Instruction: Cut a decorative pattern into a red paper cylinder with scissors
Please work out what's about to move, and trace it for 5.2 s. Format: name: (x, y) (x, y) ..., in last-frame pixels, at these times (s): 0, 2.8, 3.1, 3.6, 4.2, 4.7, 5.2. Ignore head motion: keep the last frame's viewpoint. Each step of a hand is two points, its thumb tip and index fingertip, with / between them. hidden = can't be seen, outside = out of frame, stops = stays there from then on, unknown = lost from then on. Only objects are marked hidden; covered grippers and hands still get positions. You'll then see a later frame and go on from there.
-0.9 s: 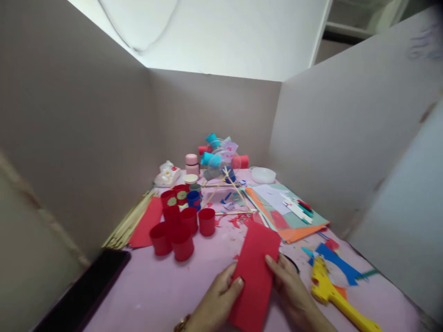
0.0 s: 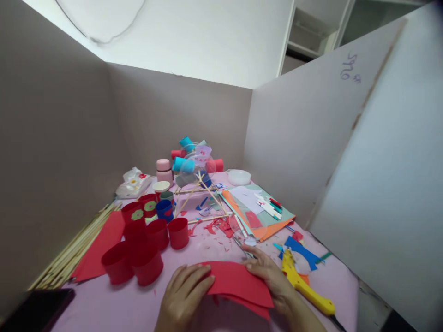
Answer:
stack of red paper strips: (235, 284) (258, 231) (257, 232) (258, 232) (258, 231) (261, 229) (265, 228)
red paper scraps: (221, 283) (221, 283) (221, 283) (229, 280) (231, 241) (235, 271) (223, 239)
left hand: (196, 291)/(212, 279) (231, 233)/(227, 220) (222, 309)/(212, 257) (221, 276)/(214, 254) (235, 243)/(233, 241) (235, 298)/(241, 271) (226, 248)/(226, 245)
right hand: (246, 264)/(244, 247) (268, 241)/(266, 233) (267, 242)/(266, 235) (269, 243)/(268, 236) (267, 242)/(267, 235) (271, 242)/(270, 233) (272, 241)/(271, 232)

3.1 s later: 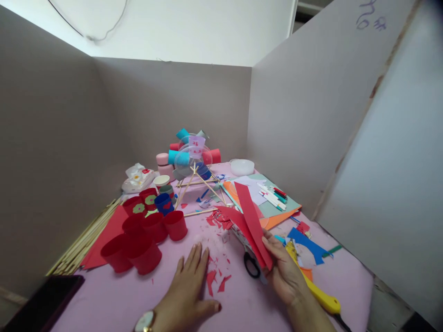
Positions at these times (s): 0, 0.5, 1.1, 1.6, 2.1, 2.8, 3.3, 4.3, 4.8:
stack of red paper strips: (251, 226) (252, 226) (252, 225) (255, 223) (259, 221) (255, 223) (257, 222) (257, 227) (256, 226)
red paper scraps: (216, 279) (222, 273) (225, 234) (229, 264) (216, 232) (226, 247) (219, 232) (221, 223) (221, 223)
left hand: (216, 300)/(208, 249) (214, 269)/(209, 247) (231, 235)/(230, 234) (230, 290)/(237, 263) (220, 241)/(221, 238) (232, 257)/(232, 258) (223, 242)/(225, 233) (218, 279)/(226, 255) (224, 308)/(217, 267)

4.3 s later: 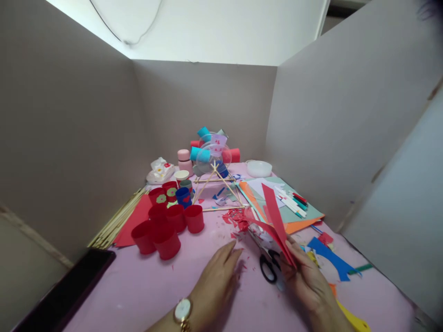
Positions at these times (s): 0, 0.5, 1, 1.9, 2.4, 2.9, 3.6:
stack of red paper strips: (276, 228) (275, 227) (276, 226) (276, 225) (277, 225) (278, 224) (257, 233)
left hand: (233, 273)/(241, 252) (238, 302)/(231, 261) (242, 321)/(245, 279) (241, 242)/(237, 225) (239, 246)/(229, 228) (244, 235)/(238, 219) (237, 242)/(241, 232)
right hand: (284, 244)/(287, 236) (284, 244)/(286, 236) (284, 241)/(285, 234) (282, 240)/(285, 233) (285, 240)/(286, 233) (286, 240)/(288, 234) (271, 243)/(274, 233)

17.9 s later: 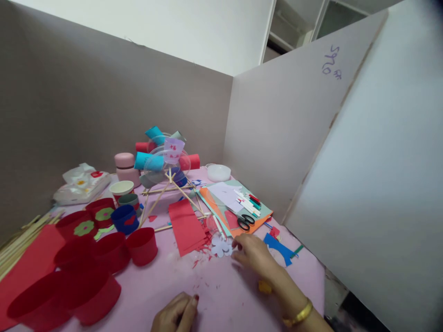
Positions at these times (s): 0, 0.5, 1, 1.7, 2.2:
white paper butterfly cutout: (221, 246) (212, 239) (193, 266) (185, 297) (186, 300)
right hand: (232, 252)/(232, 247) (224, 250)/(214, 231) (198, 263)/(197, 242) (189, 300)/(188, 269) (186, 302)/(188, 310)

